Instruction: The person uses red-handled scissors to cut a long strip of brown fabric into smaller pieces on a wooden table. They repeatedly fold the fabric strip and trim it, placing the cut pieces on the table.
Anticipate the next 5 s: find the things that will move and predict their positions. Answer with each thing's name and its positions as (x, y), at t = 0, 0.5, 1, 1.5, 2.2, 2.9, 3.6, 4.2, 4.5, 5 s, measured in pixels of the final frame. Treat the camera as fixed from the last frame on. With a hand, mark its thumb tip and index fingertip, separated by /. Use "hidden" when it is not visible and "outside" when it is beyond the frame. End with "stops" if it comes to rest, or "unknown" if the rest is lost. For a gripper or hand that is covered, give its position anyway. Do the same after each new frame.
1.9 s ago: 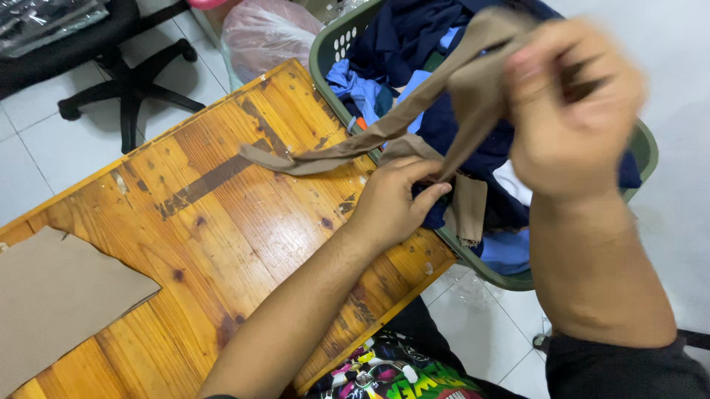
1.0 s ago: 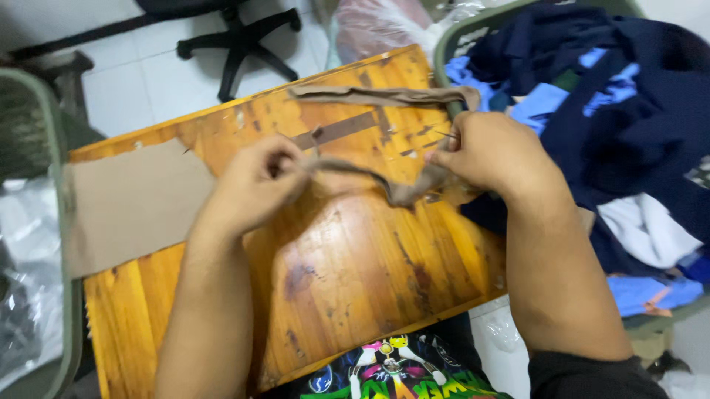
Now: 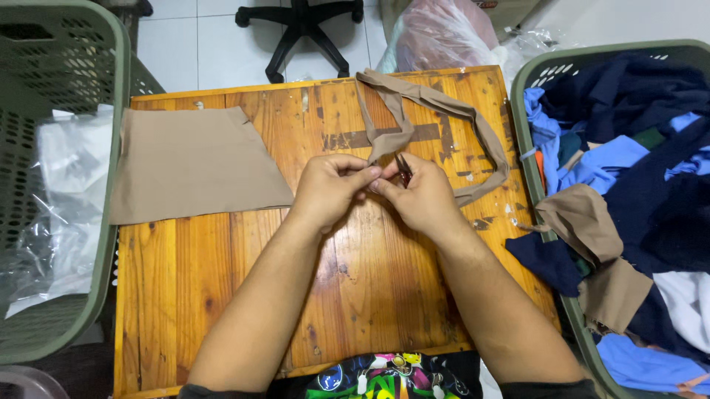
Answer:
long brown fabric strip: (488, 186) (461, 189) (437, 214) (402, 271) (462, 230) (474, 222) stops
red-handled scissors: (404, 170) (394, 167) (356, 216) hidden hidden (386, 151) (373, 167) (405, 147) (418, 136) (398, 139)
left hand: (378, 172)/(377, 168) (370, 158)/(371, 148) (310, 132)/(310, 132) (251, 106)/(261, 112) (228, 98)/(247, 105) (348, 151)/(344, 130) (334, 135)/(337, 122) (349, 141)/(350, 132) (357, 159)/(347, 117) (364, 163)/(357, 143)
right hand: (373, 183)/(380, 177) (370, 167)/(370, 155) (346, 234)/(344, 211) (373, 255)/(368, 237) (463, 220)/(474, 188) (354, 160)/(356, 153) (360, 187)/(356, 181) (366, 142)/(371, 141) (384, 129)/(388, 131) (411, 119)/(386, 115)

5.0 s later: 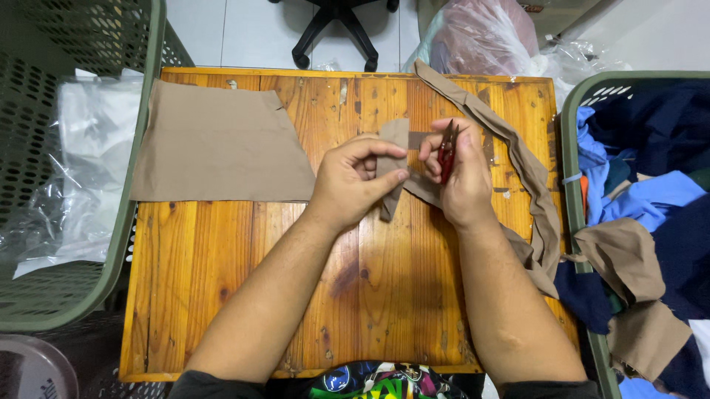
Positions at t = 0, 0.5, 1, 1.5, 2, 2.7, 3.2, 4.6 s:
long brown fabric strip: (519, 249) (514, 247) (509, 247) (505, 245) (507, 249) (510, 247) stops
red-handled scissors: (447, 151) (419, 158) (406, 155) (400, 159) (403, 160) (428, 144) (443, 155) (426, 172)
left hand: (407, 172)/(403, 150) (396, 169)/(388, 127) (383, 149)/(368, 114) (381, 148)/(367, 113) (383, 149)/(368, 113) (389, 152)/(373, 114) (406, 168)/(397, 130) (413, 181)/(418, 136)
right hand: (466, 132)/(436, 123) (405, 167)/(410, 145) (405, 163)/(408, 147) (393, 164)/(402, 145) (397, 164)/(405, 147) (425, 148)/(430, 135) (412, 151)/(410, 139) (440, 140)/(426, 144)

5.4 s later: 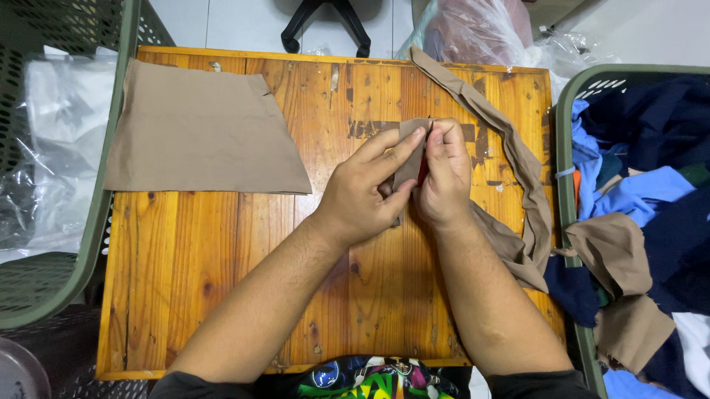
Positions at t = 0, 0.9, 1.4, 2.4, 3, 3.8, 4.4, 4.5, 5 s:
long brown fabric strip: (508, 242) (506, 242) (430, 194) (431, 223) (423, 227) (427, 226) (420, 233) stops
red-handled scissors: (424, 164) (431, 132) (447, 145) (414, 158) (427, 147) (402, 147) (390, 141) (387, 141) (381, 150)
left hand: (411, 181)/(423, 133) (414, 182)/(426, 132) (392, 180)/(417, 164) (341, 136)/(348, 139) (355, 114)/(356, 116) (376, 144)/(366, 112) (375, 142)/(343, 86) (371, 141)/(334, 80) (366, 141)/(334, 82)
right hand: (442, 133)/(430, 138) (443, 133)/(435, 143) (411, 152)/(414, 136) (378, 166)/(383, 138) (390, 142)/(391, 141) (409, 138)/(398, 114) (400, 144)/(389, 134) (396, 146)/(386, 137) (390, 153)/(379, 146)

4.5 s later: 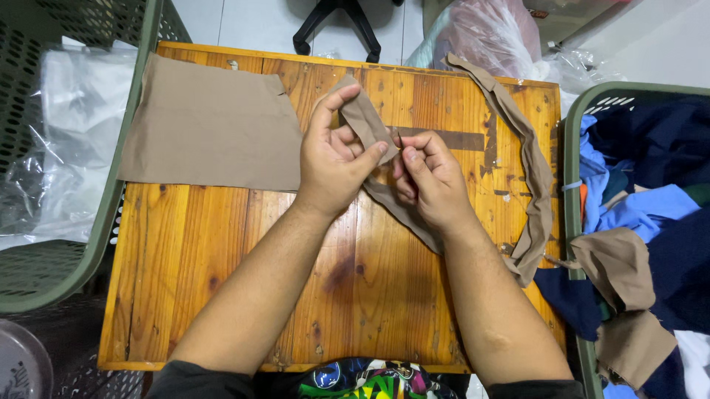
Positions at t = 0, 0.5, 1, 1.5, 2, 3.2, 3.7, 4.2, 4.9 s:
red-handled scissors: (401, 145) (395, 154) (396, 155) (408, 142) (421, 148) (421, 142) (429, 147) (423, 159) (404, 145)
left hand: (386, 144)/(354, 83) (382, 144)/(354, 85) (383, 146)/(359, 83) (395, 161)/(380, 96) (409, 177)/(413, 117) (408, 176)/(411, 120) (411, 169)/(417, 127) (386, 144)/(381, 106) (401, 147)/(393, 108)
right hand: (410, 150)/(400, 141) (404, 157)/(393, 150) (403, 156)/(394, 151) (418, 147)/(410, 139) (432, 145)/(426, 138) (424, 141)/(422, 135) (442, 137)/(435, 124) (393, 159)/(399, 164) (411, 146)/(396, 137)

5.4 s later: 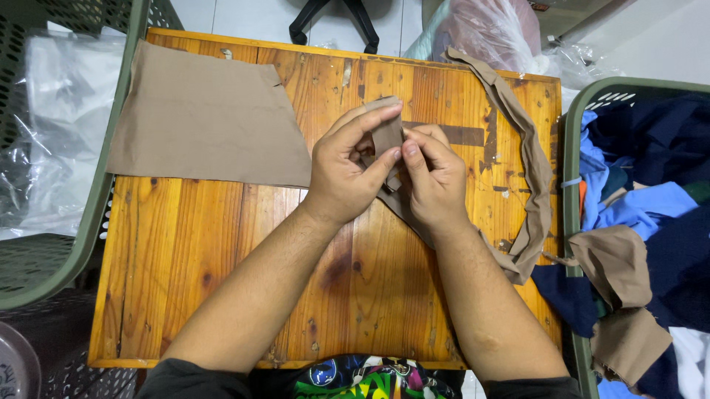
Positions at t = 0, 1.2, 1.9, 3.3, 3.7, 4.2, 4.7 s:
long brown fabric strip: (423, 233) (429, 231) (433, 231) stops
red-handled scissors: (404, 140) (412, 140) (410, 152) (409, 158) (408, 159) (422, 146) (425, 135)
left hand: (403, 147)/(400, 107) (397, 147)/(390, 98) (396, 151)/(391, 101) (395, 153)/(393, 97) (394, 153)/(390, 103) (401, 163)/(399, 106) (408, 179)/(412, 114)
right hand: (409, 142)/(396, 134) (417, 144)/(404, 123) (404, 154)/(397, 135) (403, 159)/(394, 145) (402, 159)/(393, 147) (424, 146)/(409, 124) (429, 139)/(436, 126)

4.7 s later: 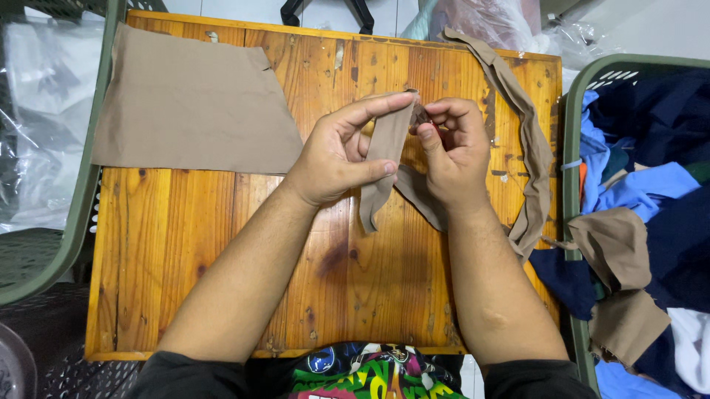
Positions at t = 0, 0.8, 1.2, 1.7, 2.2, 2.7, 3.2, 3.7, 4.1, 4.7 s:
red-handled scissors: (422, 117) (424, 121) (426, 115) (425, 114) (473, 104) (479, 115) (439, 123) (403, 133) (402, 133) (397, 133)
left hand: (404, 164)/(407, 96) (402, 171)/(412, 104) (401, 173)/(411, 107) (404, 173)/(411, 103) (406, 186)/(422, 114) (423, 165)/(433, 149) (398, 147)/(396, 99) (389, 141)/(385, 99) stops
right hand: (425, 122)/(433, 108) (428, 125)/(434, 120) (428, 124)/(439, 113) (427, 120)/(436, 112) (459, 96)/(431, 94) (433, 110)/(438, 97) (461, 111)/(431, 106) (402, 138)/(396, 125) (401, 138)/(398, 127) (396, 139)/(395, 132)

